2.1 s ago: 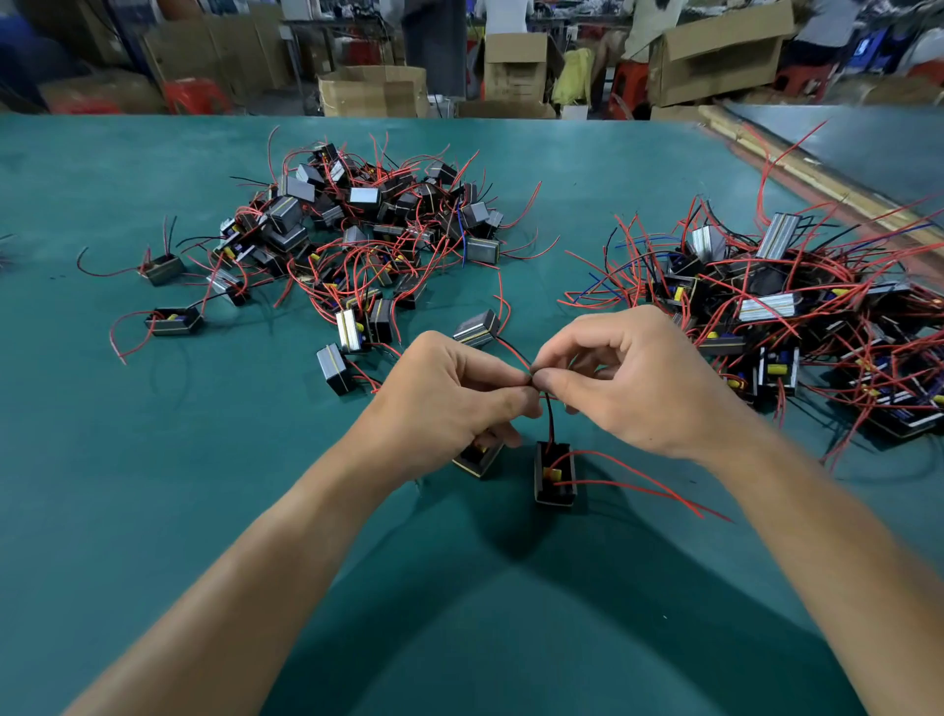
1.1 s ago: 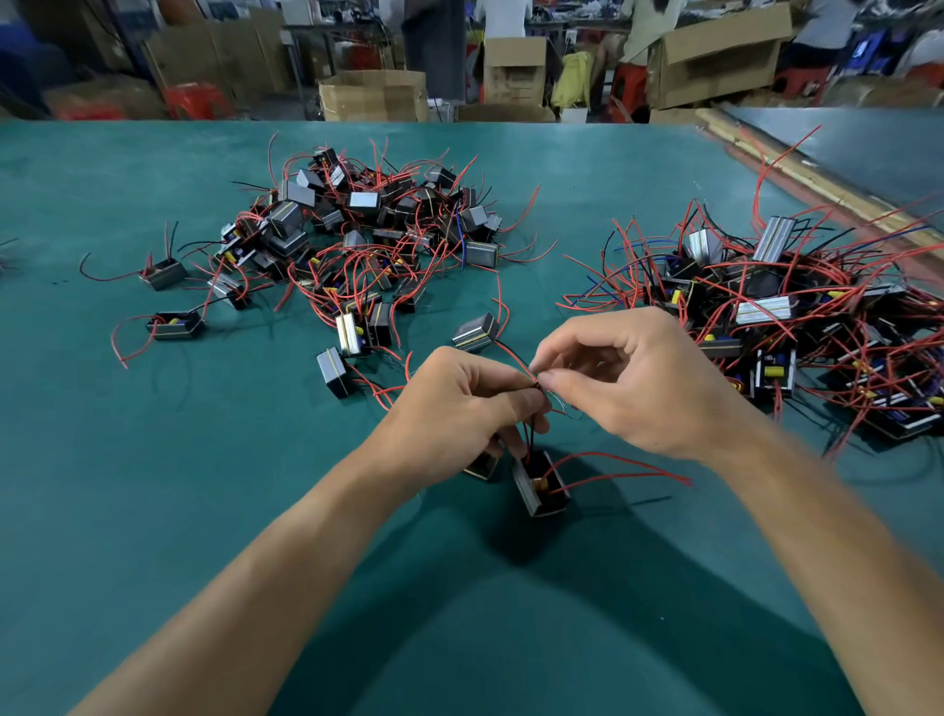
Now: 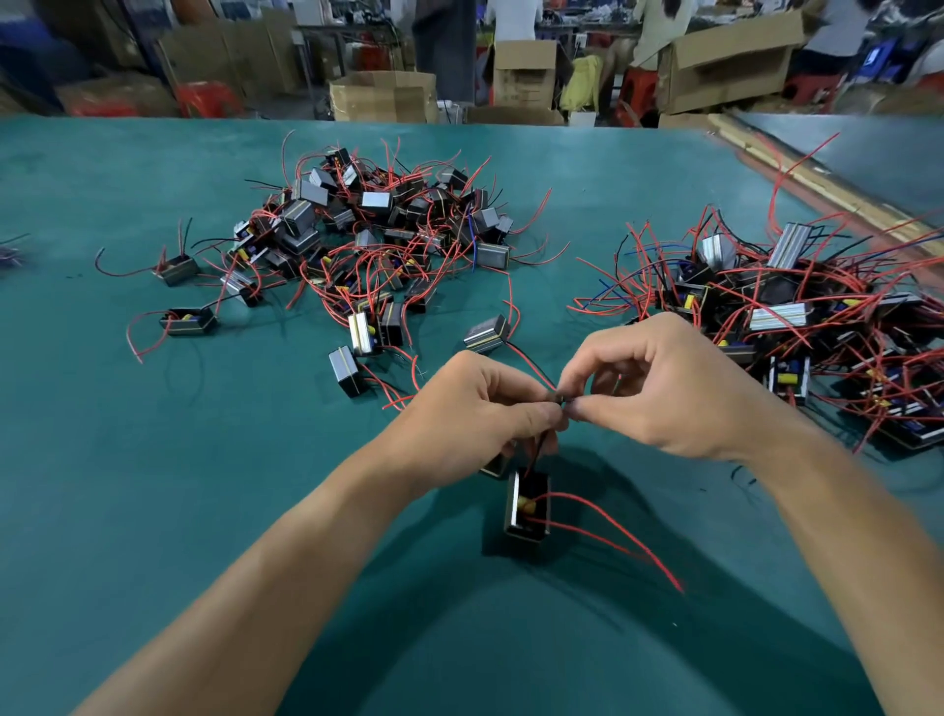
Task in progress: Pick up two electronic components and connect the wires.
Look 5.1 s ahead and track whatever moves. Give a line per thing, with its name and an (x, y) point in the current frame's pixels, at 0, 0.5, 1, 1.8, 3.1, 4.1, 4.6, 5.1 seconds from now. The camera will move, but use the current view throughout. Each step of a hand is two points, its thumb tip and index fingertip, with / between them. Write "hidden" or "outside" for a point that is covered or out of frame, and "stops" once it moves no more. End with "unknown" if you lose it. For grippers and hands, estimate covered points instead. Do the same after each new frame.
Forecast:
black driver module with red and black wires: (527, 505) (510, 504) (511, 484) (500, 497) (510, 476) (566, 420) (552, 416) hidden
black driver module with red and black wires: (496, 465) hidden hidden hidden hidden (504, 440) (517, 427) hidden
left hand: (555, 412)/(566, 434) (556, 421)/(560, 438) (548, 396)/(550, 419) (547, 406)/(549, 422) (545, 381)/(545, 389) (525, 330)/(516, 334) (536, 339)/(536, 347) (528, 345)/(529, 358)
right hand: (563, 411)/(565, 410) (564, 417)/(561, 419) (562, 386)/(568, 396) (554, 395)/(568, 416) (559, 366)/(569, 381) (509, 451)/(514, 435) (493, 443)/(525, 420) (702, 270)/(836, 191)

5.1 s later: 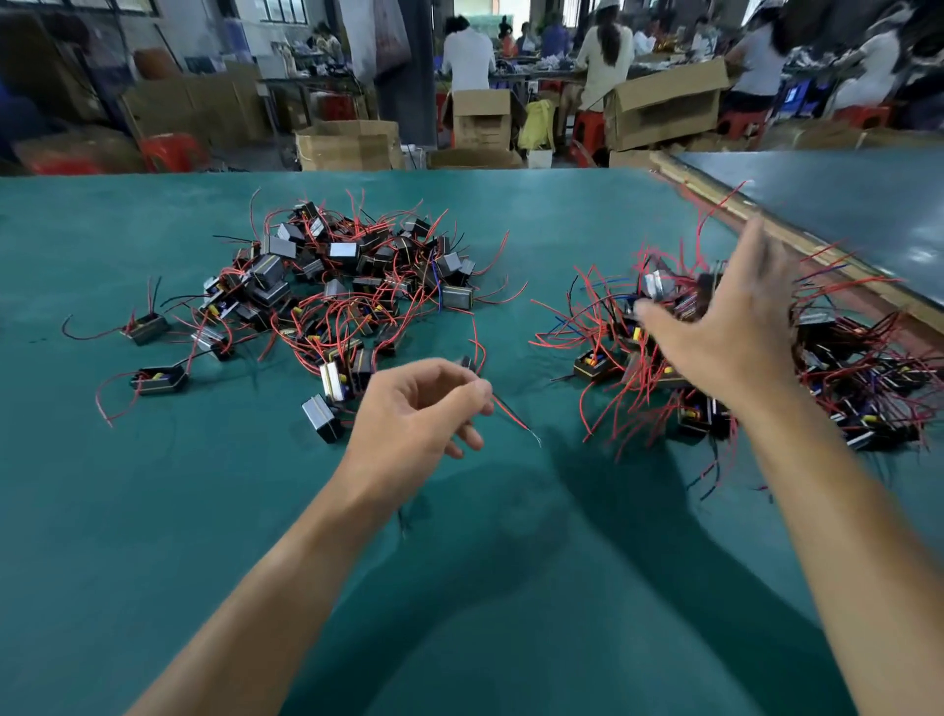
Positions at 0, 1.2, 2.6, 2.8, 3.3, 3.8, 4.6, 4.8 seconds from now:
gray-cased driver module with red and black wires: (455, 374) (455, 374) (455, 374) (455, 374) (507, 443) (513, 443) (541, 460) (541, 461)
gray-cased driver module with red and black wires: (323, 418) (393, 399) (421, 432) (421, 440) (422, 461) (423, 482) stops
left hand: (487, 389)/(489, 401) (398, 412)/(406, 376) (465, 446)/(449, 408) (466, 460)/(445, 440) (464, 451)/(467, 454) (450, 419)/(450, 433) (474, 426)/(467, 439) (457, 411)/(445, 406)
right hand: (641, 308)/(746, 235) (526, 416)/(514, 399) (572, 402)/(535, 398) (584, 421)/(546, 415) (535, 419)/(528, 412) (548, 380)/(538, 390) (543, 384)/(555, 399) (539, 395)/(547, 394)

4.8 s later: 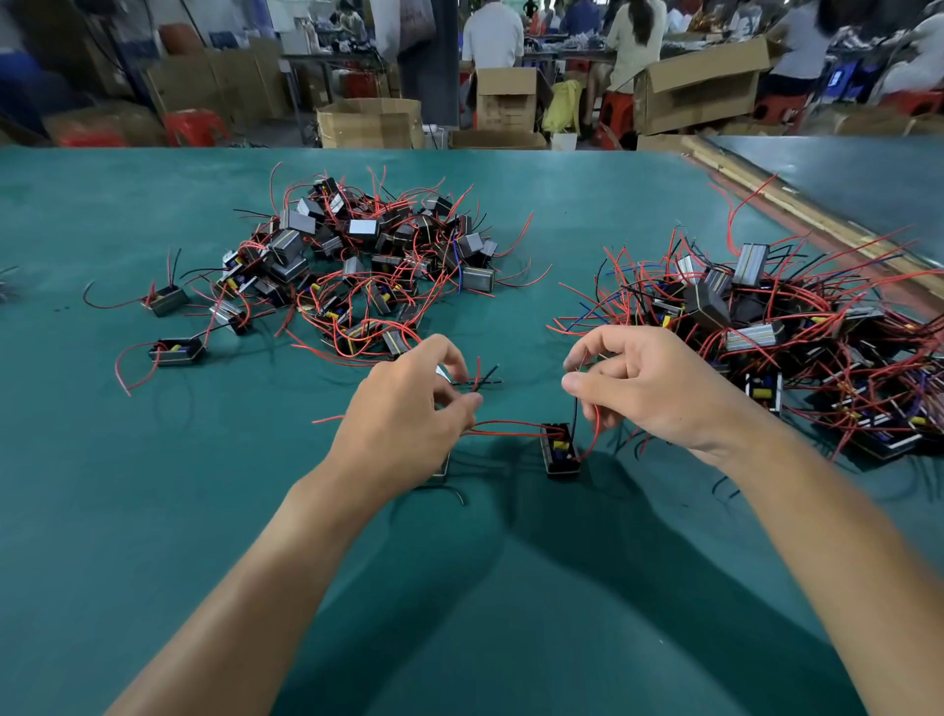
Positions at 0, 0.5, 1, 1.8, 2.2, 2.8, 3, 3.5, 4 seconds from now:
gray-cased driver module with red and black wires: (559, 449) (556, 447) (557, 448) (565, 468) (553, 484) (550, 488) (547, 490) (568, 468) (567, 479)
gray-cased driver module with red and black wires: (440, 466) (434, 469) (440, 464) (456, 458) (429, 492) (452, 486) (448, 489) (430, 520) (430, 529)
left hand: (475, 394)/(462, 387) (443, 406)/(466, 402) (467, 407)/(466, 407) (473, 410)/(468, 426) (446, 421)/(434, 462) (448, 412)/(455, 418) (455, 412)/(454, 413) (493, 499)/(473, 432) (512, 527)/(493, 472)
right hand: (562, 380)/(570, 380) (563, 383)/(566, 355) (573, 382)/(579, 379) (586, 426)/(564, 441) (562, 411)/(536, 443) (557, 437)/(528, 451) (533, 423)/(528, 452) (551, 385)/(545, 396) (542, 402)/(536, 387)

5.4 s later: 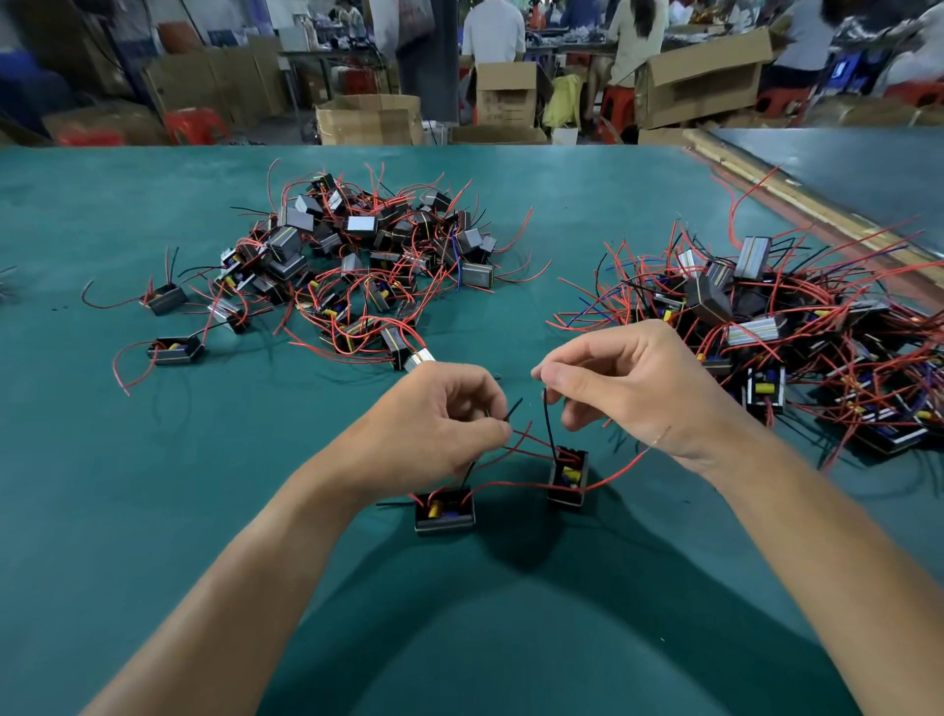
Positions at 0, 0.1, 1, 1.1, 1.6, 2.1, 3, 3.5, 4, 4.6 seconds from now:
left hand: (505, 428)/(495, 431) (507, 416)/(495, 426) (514, 403)/(516, 418) (515, 403)/(522, 420) (528, 407)/(528, 431) (528, 413)/(528, 441) (521, 410)/(522, 434) (528, 415)/(533, 443) (524, 416)/(530, 443) (534, 420)/(533, 452)
right hand: (542, 370)/(535, 382) (538, 377)/(528, 377) (534, 378)/(533, 387) (532, 378)/(534, 382) (529, 385)/(514, 373) (529, 390)/(526, 393) (536, 400)/(540, 412) (537, 398)/(537, 408) (539, 403)/(527, 409) (538, 421)/(528, 412)

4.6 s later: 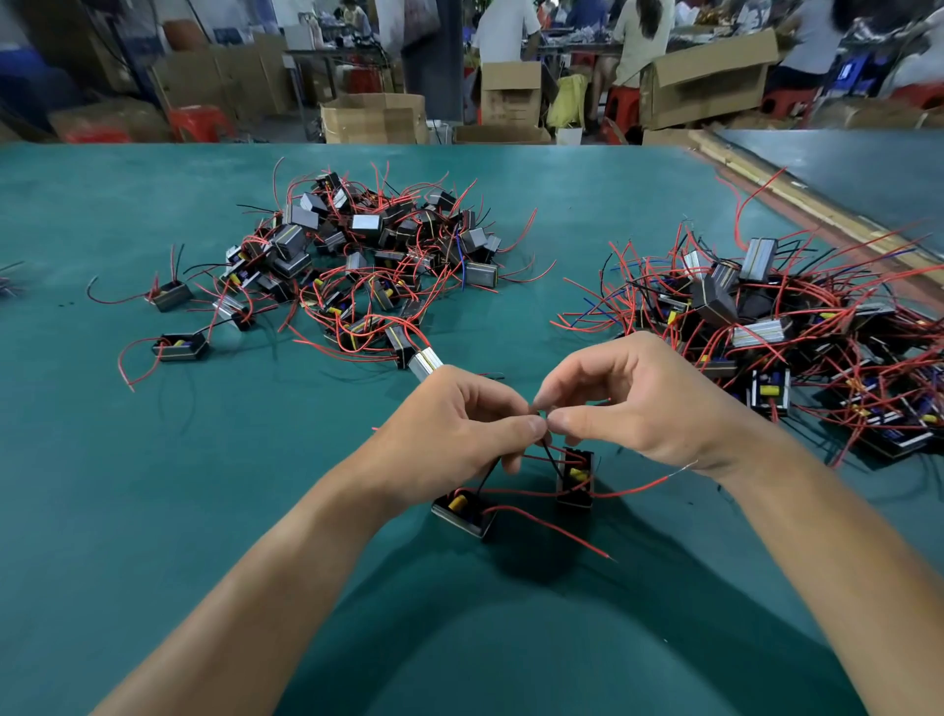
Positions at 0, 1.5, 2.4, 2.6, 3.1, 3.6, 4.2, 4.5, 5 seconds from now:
left hand: (540, 419)/(540, 452) (544, 424)/(535, 459) (551, 430)/(547, 450) (539, 422)/(544, 446) (535, 421)/(534, 449) (533, 419)/(534, 450) (538, 424)/(539, 456) (536, 414)/(536, 431) (530, 409)/(525, 430)
right hand: (545, 421)/(536, 412) (540, 411)/(543, 422) (548, 433)/(547, 428) (545, 428)/(549, 428) (541, 426)/(550, 426) (543, 429)/(550, 426) (540, 420)/(547, 420) (543, 409)/(543, 412) (527, 403)/(542, 424)

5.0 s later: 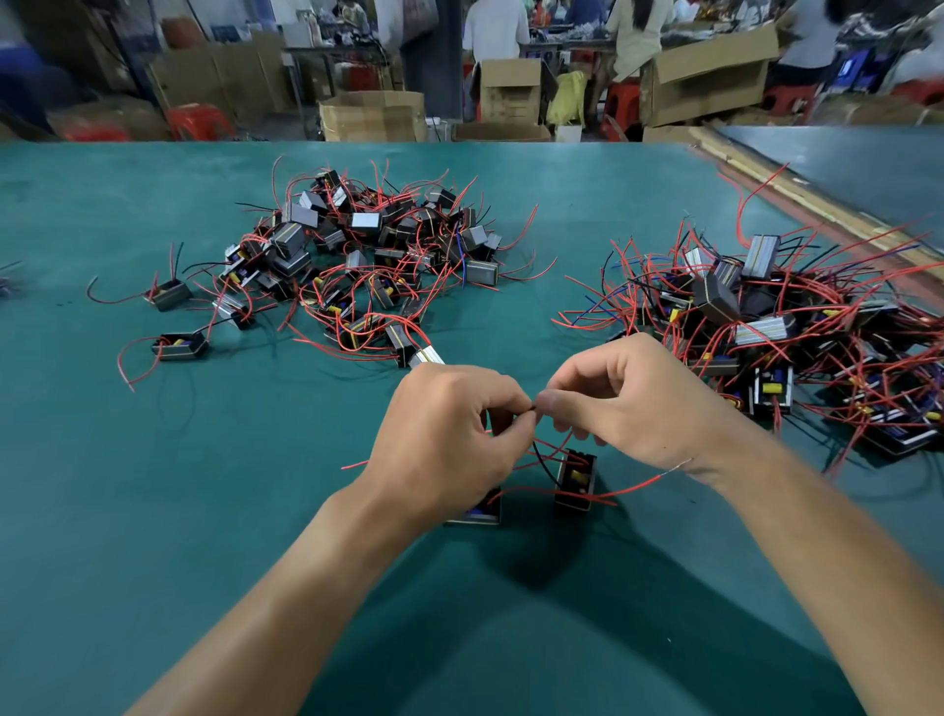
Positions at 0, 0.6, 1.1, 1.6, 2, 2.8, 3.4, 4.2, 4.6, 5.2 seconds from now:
gray-cased driver module with red and black wires: (575, 480) (569, 484) (569, 509) (567, 509) (520, 435) (514, 427) (527, 437) (529, 449) stops
gray-cased driver module with red and black wires: (478, 509) (471, 510) (474, 516) (473, 509) (459, 471) (465, 474) hidden hidden (498, 475) (494, 481)
left hand: (532, 407)/(526, 428) (549, 433)/(543, 446) (556, 433)/(549, 446) (545, 415)/(539, 429) (500, 355)/(495, 381) (494, 361)/(486, 347) (541, 436)/(533, 439) (530, 402)/(535, 415) (542, 394)/(555, 404) (551, 403)/(545, 430)
right hand: (528, 401)/(544, 421) (537, 413)/(540, 415) (544, 416)/(553, 426) (543, 406)/(546, 418) (615, 448)/(575, 423) (585, 372)/(585, 380) (594, 352)/(589, 347) (554, 378)/(553, 370) (550, 373)/(548, 362) (551, 382)/(541, 389)

